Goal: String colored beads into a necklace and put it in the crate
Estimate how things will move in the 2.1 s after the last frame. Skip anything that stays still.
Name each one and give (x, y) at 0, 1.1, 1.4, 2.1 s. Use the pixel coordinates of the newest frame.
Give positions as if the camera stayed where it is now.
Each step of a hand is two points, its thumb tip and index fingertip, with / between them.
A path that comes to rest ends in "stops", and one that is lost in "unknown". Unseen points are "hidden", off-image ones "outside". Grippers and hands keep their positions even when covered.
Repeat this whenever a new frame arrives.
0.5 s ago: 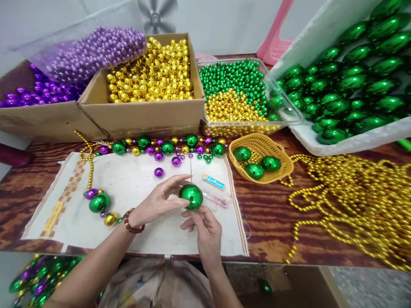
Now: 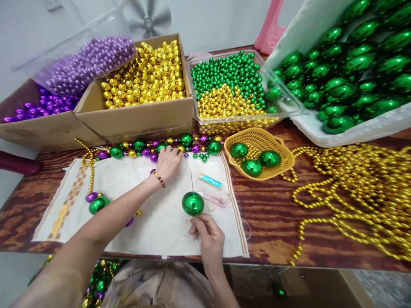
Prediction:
large green bead: (193, 204) (178, 209) (181, 210) (175, 212)
small light purple bead: (186, 156) (165, 171) (167, 172) hidden
long threaded beading needle: (192, 184) (175, 191) (180, 192) hidden
left hand: (178, 157)/(180, 158) (162, 166)/(166, 169) (162, 168)/(168, 169) (192, 196)/(196, 199)
right hand: (196, 216)/(192, 222) (187, 224)/(185, 232) (189, 225)/(189, 233) (198, 213)/(198, 208)

